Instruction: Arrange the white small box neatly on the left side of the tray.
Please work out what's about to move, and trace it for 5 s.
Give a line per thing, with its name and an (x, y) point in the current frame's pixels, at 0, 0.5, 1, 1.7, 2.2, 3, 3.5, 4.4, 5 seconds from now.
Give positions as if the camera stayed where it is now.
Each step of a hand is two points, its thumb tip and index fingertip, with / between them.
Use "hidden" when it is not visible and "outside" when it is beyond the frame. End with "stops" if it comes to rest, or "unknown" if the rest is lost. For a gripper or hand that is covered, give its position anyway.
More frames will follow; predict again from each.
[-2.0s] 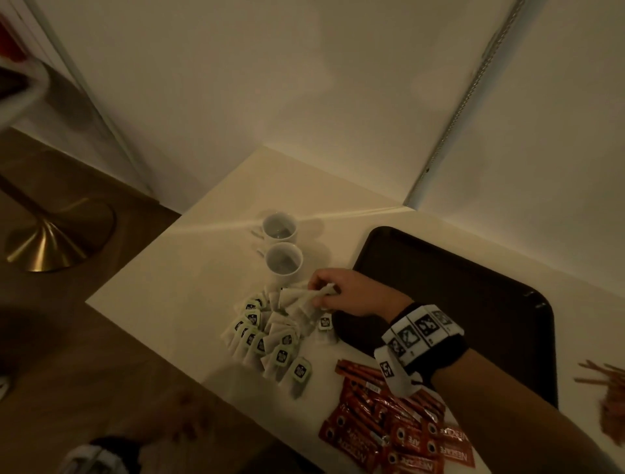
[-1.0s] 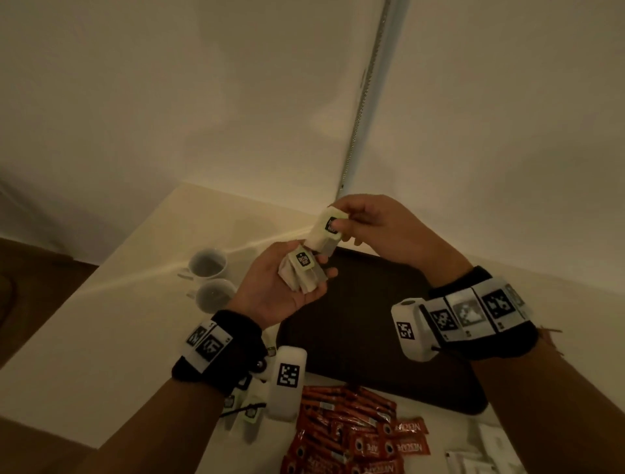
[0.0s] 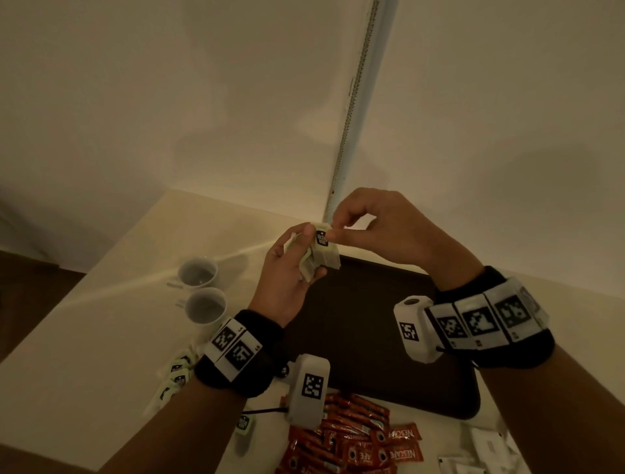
white tea bag with green tag: (324, 246) (332, 240) (337, 233) (319, 248) (310, 260) (311, 250) stops
white tea bag with green tag: hidden hidden hidden (269, 253) (255, 216) (266, 220) (289, 192) (301, 180) (325, 260)
white tea bag with green tag: hidden hidden hidden hidden hidden hidden hidden (291, 232) (262, 235)
left hand: (311, 227)/(317, 229) (318, 221)/(324, 224) (334, 244)/(337, 236) (268, 257)/(278, 242) (249, 225)/(260, 221) (255, 230)/(270, 223) (286, 218)/(292, 212) (305, 218)/(305, 212) (253, 220)/(267, 210)
right hand: (324, 233)/(332, 232) (331, 227)/(341, 227) (333, 223)/(332, 205) (326, 238)/(321, 237) (313, 252)/(315, 252) (278, 211)/(272, 214) (282, 199)/(291, 200) (306, 182)/(307, 184) (329, 261)/(329, 260)

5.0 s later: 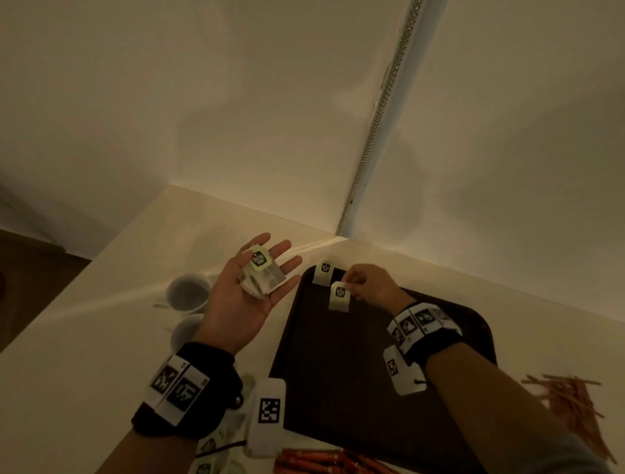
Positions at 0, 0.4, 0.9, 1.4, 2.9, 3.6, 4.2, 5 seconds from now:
white tea bag with green tag: (340, 296) (341, 279) stops
white tea bag with green tag: (264, 268) (258, 268) (269, 269) (291, 260) (297, 244) (305, 232) (356, 301) (357, 285)
white tea bag with green tag: hidden hidden hidden (269, 278) hidden hidden (261, 266) (264, 270)
left hand: (252, 249)/(271, 234) (249, 248)/(269, 240) (260, 246)/(278, 242) (272, 239)/(300, 236) (300, 238)/(305, 243) (311, 245)/(319, 237) (260, 243)/(277, 223) (249, 235)/(280, 228)
right hand: (344, 286)/(344, 284) (350, 271)/(349, 270) (346, 263)/(349, 261) (296, 244)/(301, 239) (305, 227)/(318, 227) (315, 205)/(313, 204) (360, 292)/(359, 290) (363, 267)/(367, 266)

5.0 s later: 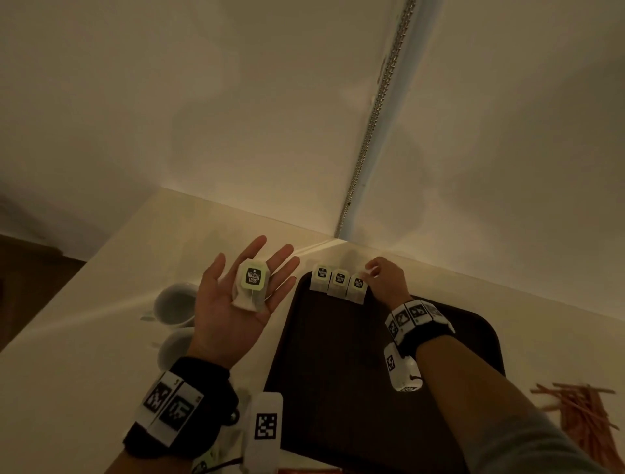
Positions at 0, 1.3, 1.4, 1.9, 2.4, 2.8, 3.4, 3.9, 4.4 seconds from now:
white tea bag with green tag: (252, 284) (291, 269) (292, 271) (296, 258) (288, 251) (293, 257) (294, 239) (318, 296) (319, 286)
left hand: (232, 249)/(270, 237) (287, 272)/(305, 266) (291, 280)/(305, 273) (290, 244)/(300, 243) (286, 243)/(294, 235) (283, 244)/(294, 239) (295, 261)/(304, 247) (212, 352)/(220, 344) (159, 427)/(172, 421)
right hand: (362, 272)/(366, 270) (268, 227)/(290, 238) (272, 225)/(296, 241) (281, 229)/(296, 237) (308, 244)/(308, 235) (319, 201)/(306, 219) (298, 208)/(296, 209) (323, 284)/(323, 282) (329, 277)/(328, 276)

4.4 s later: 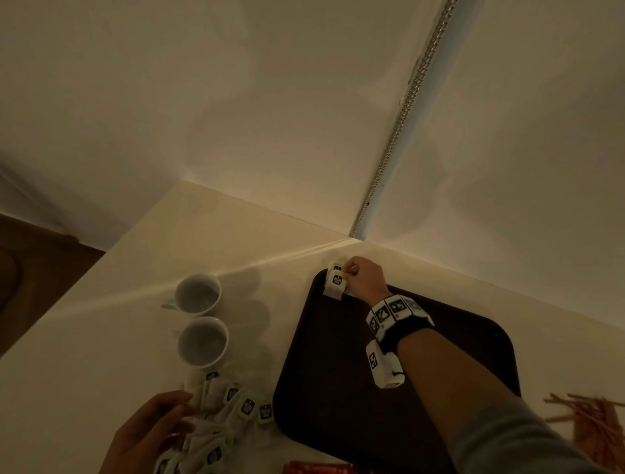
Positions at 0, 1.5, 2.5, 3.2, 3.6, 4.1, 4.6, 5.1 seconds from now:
white tea bag with green tag: hidden (214, 400) (290, 311) (272, 300) (285, 286) (303, 277) (334, 265) (349, 305)
white tea bag with green tag: hidden hidden (248, 316) (239, 307) (263, 319) (270, 314) (280, 304) (247, 304)
left hand: (178, 411)/(190, 406) (197, 428)/(206, 381) (273, 290)/(281, 294) (262, 278)/(270, 275) (300, 307)/(304, 283) (307, 298)/(312, 280) (296, 275)/(307, 266) (233, 266)/(272, 266)
right hand: (345, 275)/(344, 274) (229, 398)/(220, 387) (239, 283)/(269, 269) (273, 243)/(286, 264) (278, 259)/(280, 241) (306, 247)/(307, 241) (339, 240)/(337, 237) (354, 297)/(355, 293)

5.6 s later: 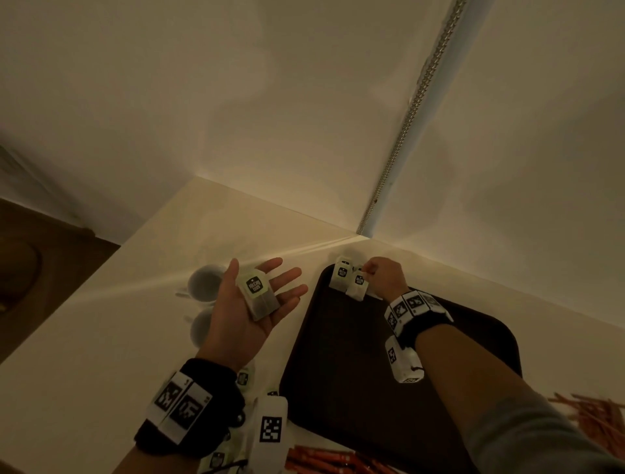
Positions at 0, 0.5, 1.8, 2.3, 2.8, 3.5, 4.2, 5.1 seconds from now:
white tea bag with green tag: (258, 293) (284, 274) (322, 259) (378, 302) (376, 293) stops
white tea bag with green tag: hidden hidden hidden hidden hidden hidden (233, 371) (189, 381)
left hand: (235, 257)/(284, 258) (267, 235)/(313, 241) (325, 266)/(330, 253) (221, 350)/(230, 341) (142, 415)/(158, 406) (151, 418)/(169, 410) (115, 466)/(135, 450) (199, 379)/(218, 345)
right hand: (365, 275)/(363, 273) (281, 256)/(283, 250) (312, 226)/(317, 230) (384, 292)/(382, 288) (384, 285)/(385, 282) (283, 349)/(279, 336) (229, 390)/(236, 375) (264, 404)/(262, 379)

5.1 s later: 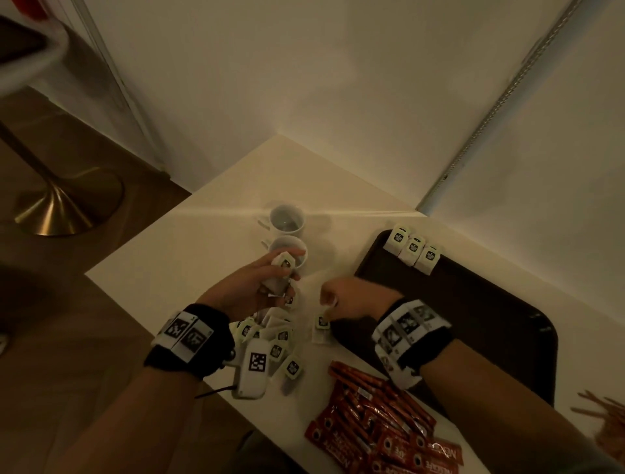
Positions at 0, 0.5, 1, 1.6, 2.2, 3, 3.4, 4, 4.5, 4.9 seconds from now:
white tea bag with green tag: (321, 328) (318, 324) (312, 301) (367, 196) (386, 209) (397, 213) (406, 198) (401, 250) (393, 251) (393, 246)
white tea bag with green tag: (281, 273) (276, 263) (265, 253) (318, 206) (345, 209) (361, 223) (360, 218) (333, 215) (336, 222) (338, 224)
left hand: (292, 271)/(304, 254) (294, 251)/(297, 235) (287, 242)/(294, 238) (351, 197)/(352, 196) (382, 198)/(380, 212) (394, 219)/(402, 220) (403, 210)/(397, 200) (321, 181)/(349, 187) (318, 188)/(351, 199) (321, 185)/(353, 200)
right hand: (324, 316)/(322, 300) (318, 314)/(314, 300) (313, 307)/(307, 290) (375, 190)/(378, 177) (380, 175)/(392, 190) (390, 189)/(392, 192) (414, 181)/(411, 176) (407, 242)/(404, 236) (403, 244)/(401, 243) (401, 235)/(400, 231)

